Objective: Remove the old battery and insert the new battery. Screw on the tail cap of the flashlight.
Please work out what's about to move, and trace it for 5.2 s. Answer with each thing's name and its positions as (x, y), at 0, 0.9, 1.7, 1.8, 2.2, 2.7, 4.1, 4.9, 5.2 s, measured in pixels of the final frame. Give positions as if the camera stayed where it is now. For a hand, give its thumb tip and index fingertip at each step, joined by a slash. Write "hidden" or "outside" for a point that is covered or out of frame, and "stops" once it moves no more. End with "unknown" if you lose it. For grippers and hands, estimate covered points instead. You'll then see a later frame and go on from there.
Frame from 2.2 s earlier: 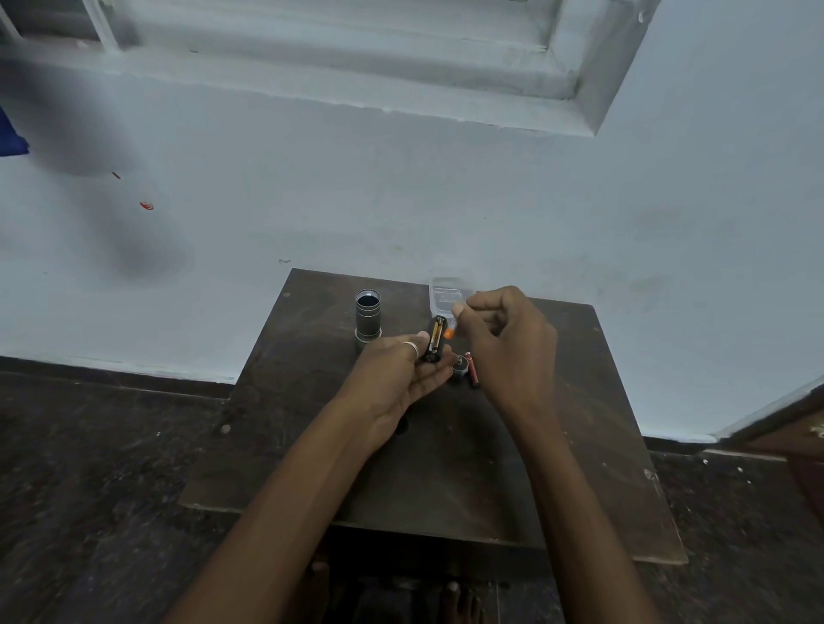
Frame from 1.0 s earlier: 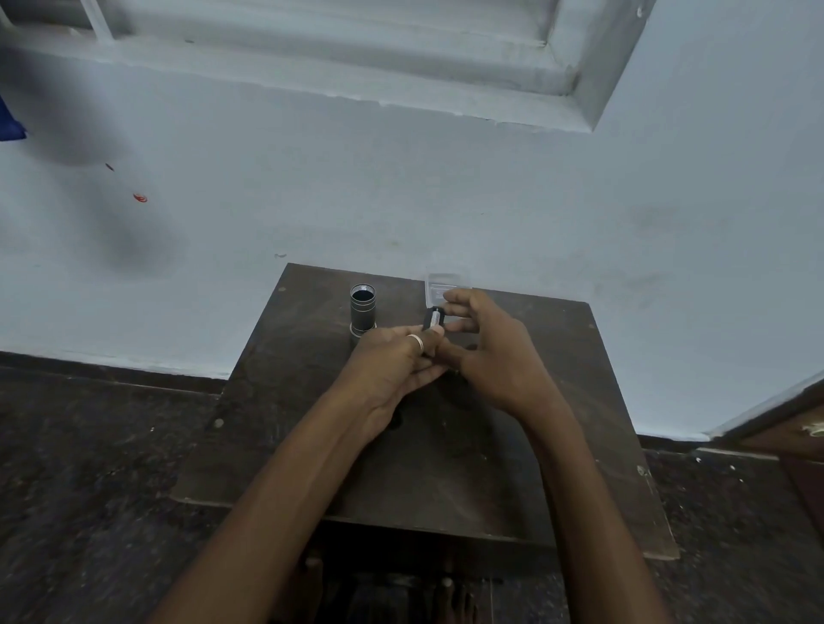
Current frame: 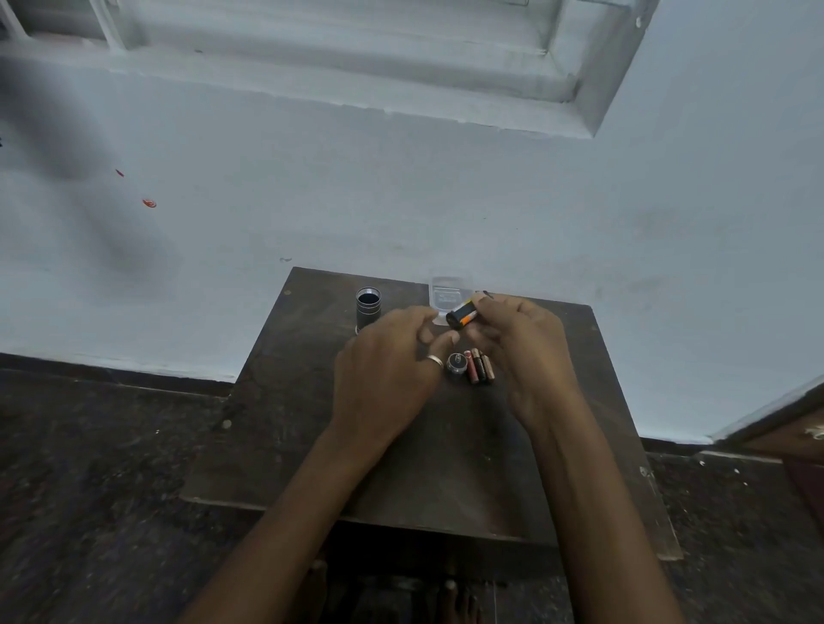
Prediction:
silver flashlight body: (368, 310) (391, 313) (409, 323) (409, 324) (404, 318) (405, 318) (409, 322) stops
flashlight tail cap: (456, 364) (456, 364) (456, 364) (456, 364) (456, 364) (454, 362) (444, 313) (444, 323) (446, 324)
black battery holder: (463, 314) (476, 303) (452, 301) (451, 297) hidden hidden hidden hidden hidden
orange and white battery: (469, 318) (481, 307) (449, 311) hidden hidden hidden hidden hidden hidden
left hand: (451, 333)/(437, 312) (393, 324)/(394, 296) (414, 334)/(417, 296) (414, 334)/(417, 296) (410, 328)/(410, 298) (411, 329)/(410, 294) (402, 332)/(417, 298) (397, 338)/(419, 303) (401, 337)/(424, 306)
right hand: (475, 302)/(468, 311) (484, 294)/(480, 298) (459, 293)/(472, 289) (450, 295)/(466, 289) (480, 302)/(474, 301) (447, 372)/(452, 351) (450, 328)/(445, 296) (443, 331)/(443, 313) (445, 340)/(446, 316)

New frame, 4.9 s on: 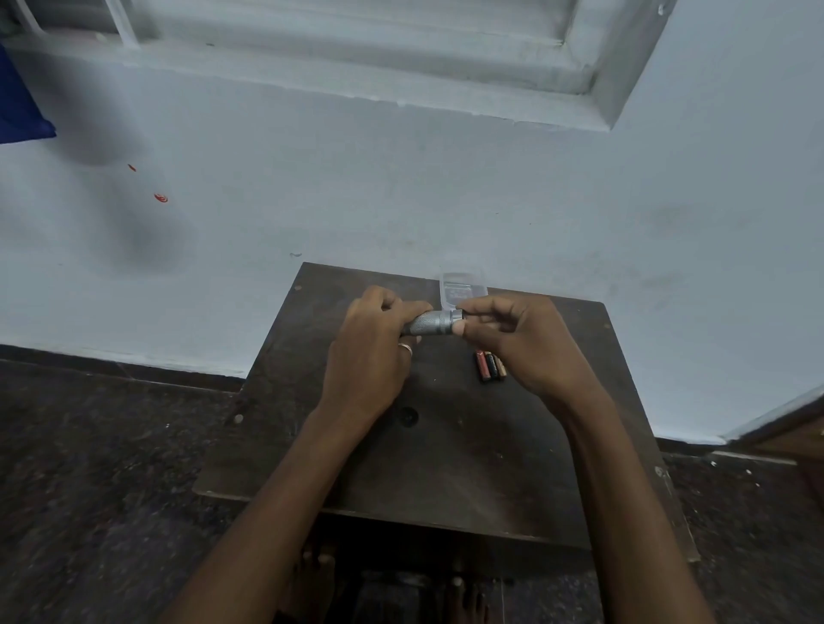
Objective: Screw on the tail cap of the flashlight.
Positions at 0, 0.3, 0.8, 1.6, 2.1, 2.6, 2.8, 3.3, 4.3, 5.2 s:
left hand: (408, 334)/(431, 299) (413, 333)/(436, 302) (413, 335)/(438, 303) (399, 335)/(432, 302) (405, 336)/(438, 303) (399, 335)/(434, 304) (399, 335)/(433, 304) (442, 337)/(403, 275) (402, 296)/(405, 302) (399, 291)/(402, 296)
right hand: (455, 327)/(455, 309) (458, 336)/(459, 312) (469, 292)/(469, 354) (457, 315)/(458, 337) (467, 294)/(470, 330) (458, 311)/(458, 341) (460, 300)/(459, 355) (460, 327)/(462, 309) (466, 336)/(466, 315) (465, 317)/(463, 321)

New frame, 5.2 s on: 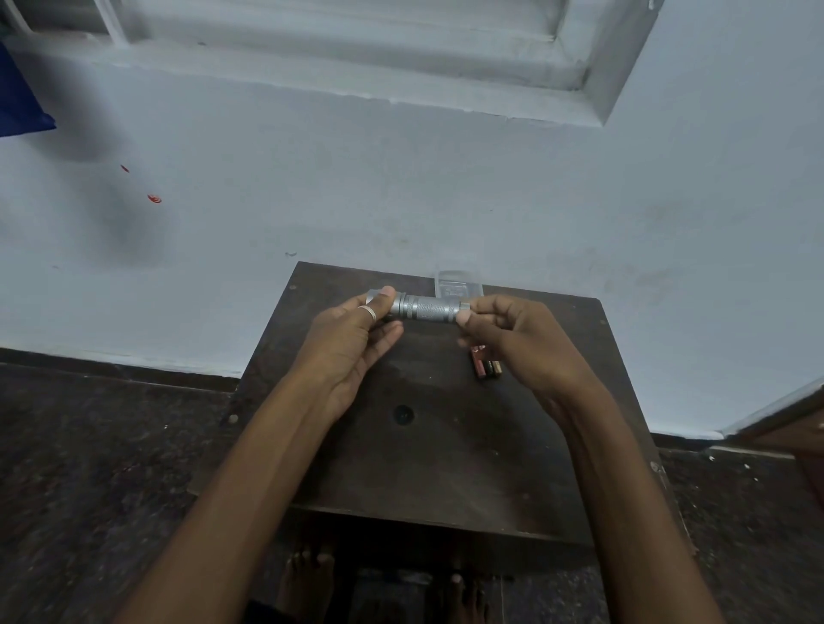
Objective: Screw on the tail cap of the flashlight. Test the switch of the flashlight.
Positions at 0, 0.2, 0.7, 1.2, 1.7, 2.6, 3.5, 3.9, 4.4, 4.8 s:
silver flashlight body: (417, 308) (418, 308) (415, 305) (416, 306) (418, 306) (432, 297) (479, 289) (484, 285) (485, 290) (480, 286)
flashlight tail cap: (465, 311) (465, 314) (464, 307) (462, 309) (465, 312) (484, 295) (532, 278) (538, 274) stops
left hand: (393, 289)/(396, 294) (395, 290)/(398, 293) (391, 289)/(395, 291) (393, 288)/(397, 291) (396, 290)/(401, 291) (406, 294)/(408, 287) (304, 246)/(376, 274) (297, 242)/(374, 270) (285, 234)/(373, 262) (282, 235)/(363, 262)
right hand: (460, 315)/(458, 319) (466, 295)/(462, 339) (457, 319)/(457, 307) (460, 302)/(460, 307) (466, 293)/(479, 341) (463, 276)/(477, 292) (512, 268)/(529, 275) (517, 264)/(525, 271) stops

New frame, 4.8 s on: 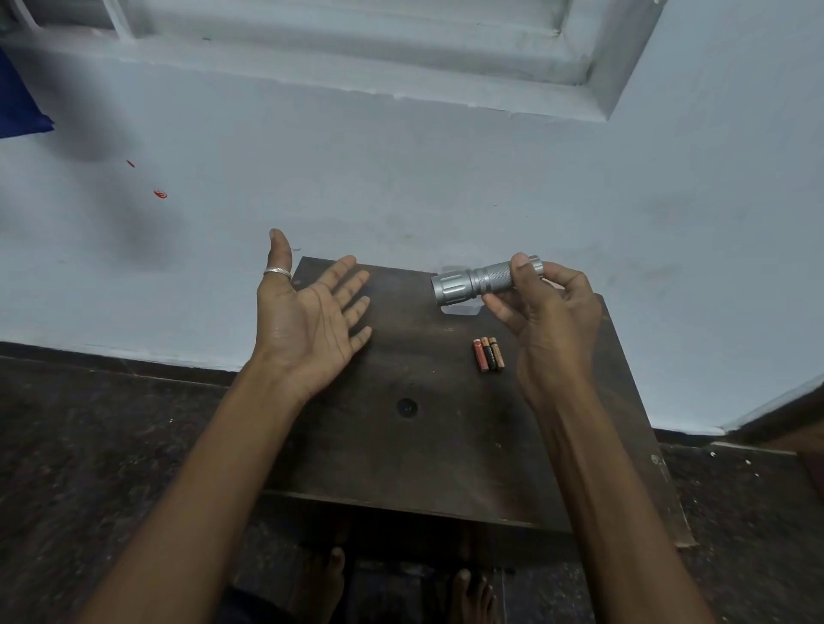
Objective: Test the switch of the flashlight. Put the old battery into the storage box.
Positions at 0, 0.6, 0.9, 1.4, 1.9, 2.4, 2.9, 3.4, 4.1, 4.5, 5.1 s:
silver flashlight body: (483, 280) (481, 284) (487, 260) (490, 254) (481, 287) (487, 292) (484, 278) (481, 286) (459, 292) (409, 306) (346, 237)
flashlight tail cap: (537, 266) (534, 270) (537, 271) (537, 270) (520, 260) (529, 261) (537, 266) (536, 267) (503, 264) (438, 271) (347, 214)
left hand: (288, 229)/(368, 257) (290, 228)/(360, 259) (288, 234)/(353, 260) (287, 234)/(350, 259) (290, 232)/(353, 261) (295, 231)/(359, 259) (297, 231)/(370, 256) (286, 231)/(368, 253) (417, 292)/(421, 286) (421, 333)/(427, 308) (334, 262)/(341, 246)
right hand: (518, 256)/(529, 265) (515, 260)/(514, 264) (511, 259)/(527, 268) (501, 262)/(529, 264) (495, 269)/(522, 249) (513, 260)/(537, 254) (523, 252)/(531, 262) (522, 253)/(523, 264) (488, 257)/(513, 258) (413, 278)/(438, 268) (342, 255)/(351, 248)

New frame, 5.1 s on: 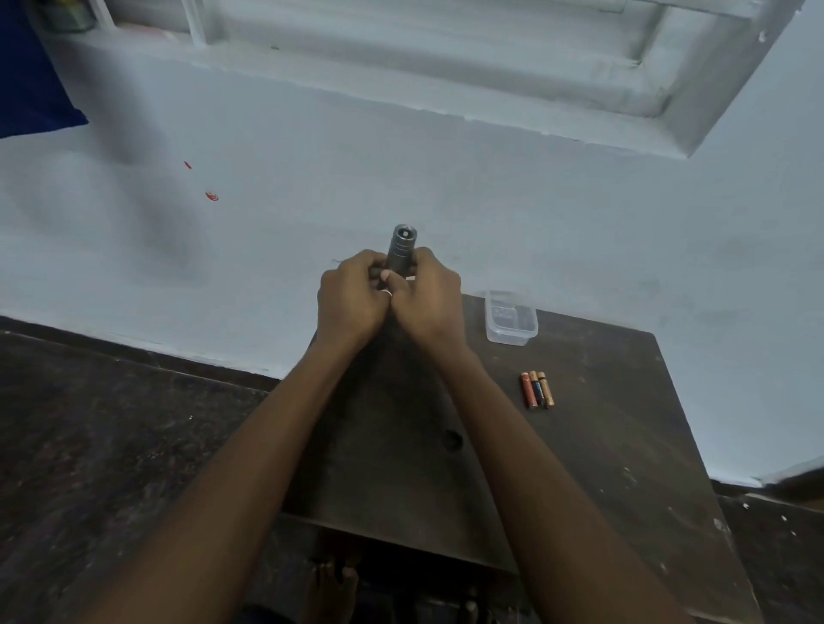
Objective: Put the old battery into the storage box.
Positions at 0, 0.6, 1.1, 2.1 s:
red battery: (528, 391) (528, 391) (529, 384) (515, 324)
pair of black and copper batteries: (542, 390) (542, 390) (544, 383) (552, 355)
left hand: (385, 281)/(391, 265) (383, 310)/(373, 287) (542, 392)/(527, 381) (504, 296)/(513, 266)
right hand: (393, 275)/(402, 268) (405, 296)/(423, 291) (553, 385)/(563, 398) (558, 359)/(556, 365)

